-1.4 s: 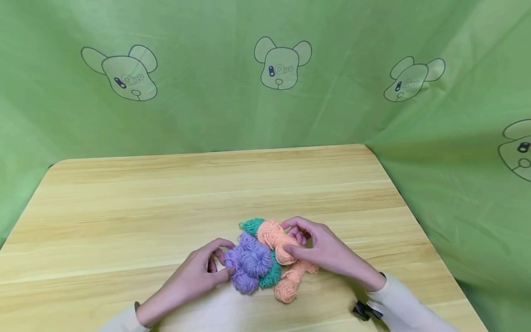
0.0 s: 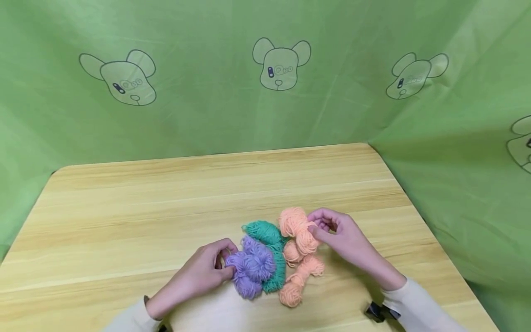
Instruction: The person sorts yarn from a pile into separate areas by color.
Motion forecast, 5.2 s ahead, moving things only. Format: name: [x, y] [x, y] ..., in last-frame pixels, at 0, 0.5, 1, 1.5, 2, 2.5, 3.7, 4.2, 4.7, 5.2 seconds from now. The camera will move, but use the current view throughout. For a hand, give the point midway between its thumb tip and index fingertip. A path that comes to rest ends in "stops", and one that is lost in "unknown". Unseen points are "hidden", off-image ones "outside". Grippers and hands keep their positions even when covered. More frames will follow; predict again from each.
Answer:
thick peach yarn skein: [300, 231] [315, 226] [333, 224] [351, 221] [363, 220] [370, 221] [375, 221] stops
light purple yarn skein: [241, 276] [241, 275] [240, 275] [240, 274] [241, 275] [241, 274] [239, 276] [228, 277] [220, 277] [212, 271]
left hand: [250, 263] [249, 264] [247, 262] [249, 260] [252, 259] [250, 259] [247, 263] [237, 265] [230, 265] [221, 259]
right hand: [319, 226] [336, 220] [354, 219] [371, 218] [382, 220] [389, 221] [400, 213] [389, 208] [367, 206] [337, 215]

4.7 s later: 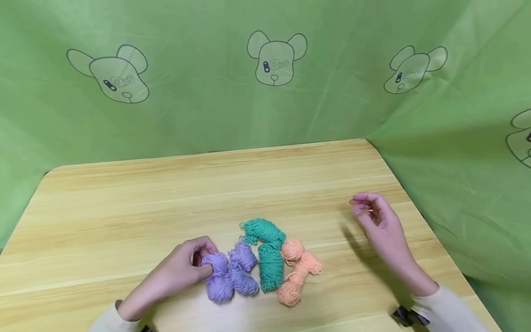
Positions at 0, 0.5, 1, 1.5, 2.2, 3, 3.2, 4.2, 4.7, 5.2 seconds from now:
small peach yarn ball: [292, 250] [292, 250] [292, 250] [292, 250] [292, 250] [292, 249] [292, 249] [293, 248] [296, 244] [300, 237]
light purple yarn skein: [217, 277] [208, 270] [191, 257] [172, 240] [140, 231] [124, 224] [122, 225] [117, 227] stops
left hand: [227, 264] [218, 259] [202, 246] [181, 232] [146, 228] [127, 226] [125, 228] [112, 224] [116, 217] [139, 215]
right hand: [365, 203] [336, 212] [318, 226] [312, 234] [304, 240] [303, 245] [303, 246] [305, 245] [307, 241] [314, 234]

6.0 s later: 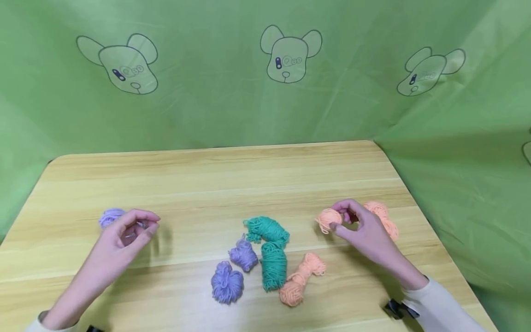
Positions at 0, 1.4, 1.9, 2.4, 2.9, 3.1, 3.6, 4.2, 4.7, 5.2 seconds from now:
small peach yarn ball: [329, 220] [358, 220] stops
fluffy purple yarn bundle: [227, 282] [227, 282] [227, 282] [227, 282] [227, 284] [227, 286] [222, 276] [205, 257] [187, 248] [170, 243]
left hand: [172, 223] [229, 273] [235, 279] [236, 276] [236, 275] [233, 278] [226, 272] [208, 258] [192, 249] [175, 245]
right hand: [343, 218] [372, 219] [371, 219] [368, 216] [371, 212] [371, 210] [367, 212] [349, 218] [336, 230] [329, 239]

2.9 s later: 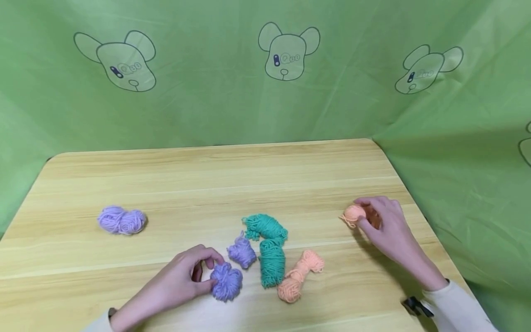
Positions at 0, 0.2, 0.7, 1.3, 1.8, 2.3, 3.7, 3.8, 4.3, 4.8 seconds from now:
fluffy purple yarn bundle: [226, 281] [225, 283] [220, 274] [203, 255] [186, 246] [169, 241] [130, 240] [129, 240] [121, 241] [122, 242]
left hand: [234, 272] [232, 275] [224, 269] [206, 256] [190, 247] [173, 242] [134, 244] [132, 244] [126, 242] [127, 243]
right hand: [369, 210] [369, 208] [365, 209] [347, 215] [334, 227] [327, 236] [319, 263] stops

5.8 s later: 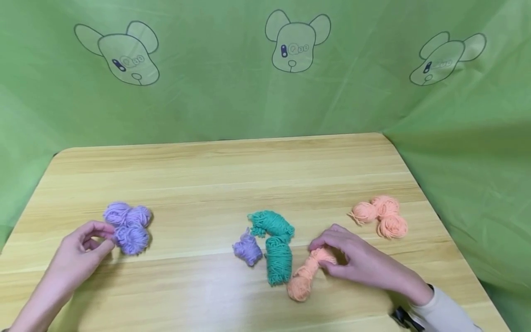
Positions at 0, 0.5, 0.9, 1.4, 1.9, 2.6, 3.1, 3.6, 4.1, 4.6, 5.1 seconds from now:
slim peach yarn skein: [308, 272] [309, 272] [315, 272] [323, 263] [337, 251] [357, 237] [365, 229] [371, 225] [373, 222] [378, 222] [378, 223]
left hand: [133, 234] [134, 228] [140, 221] [149, 214] [174, 217] [212, 228] [232, 238] [249, 243] [258, 248] [264, 251] [262, 250]
right hand: [329, 257] [331, 258] [335, 256] [342, 247] [353, 236] [372, 223] [384, 216] [390, 212] [393, 211] [396, 211] [399, 209]

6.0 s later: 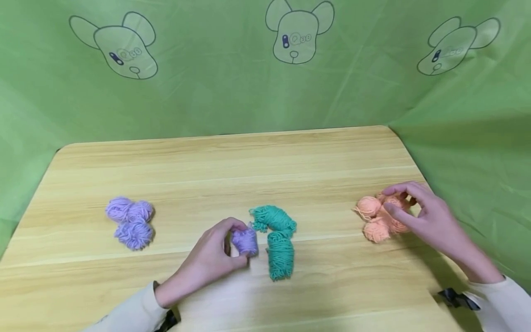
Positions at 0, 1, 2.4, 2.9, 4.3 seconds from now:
small purple yarn bundle: [246, 242] [228, 228] [161, 211] [138, 210] [121, 220]
left hand: [261, 244] [242, 231] [175, 213] [153, 209] [136, 222]
right hand: [395, 201] [378, 205] [336, 224] [321, 233] [297, 252]

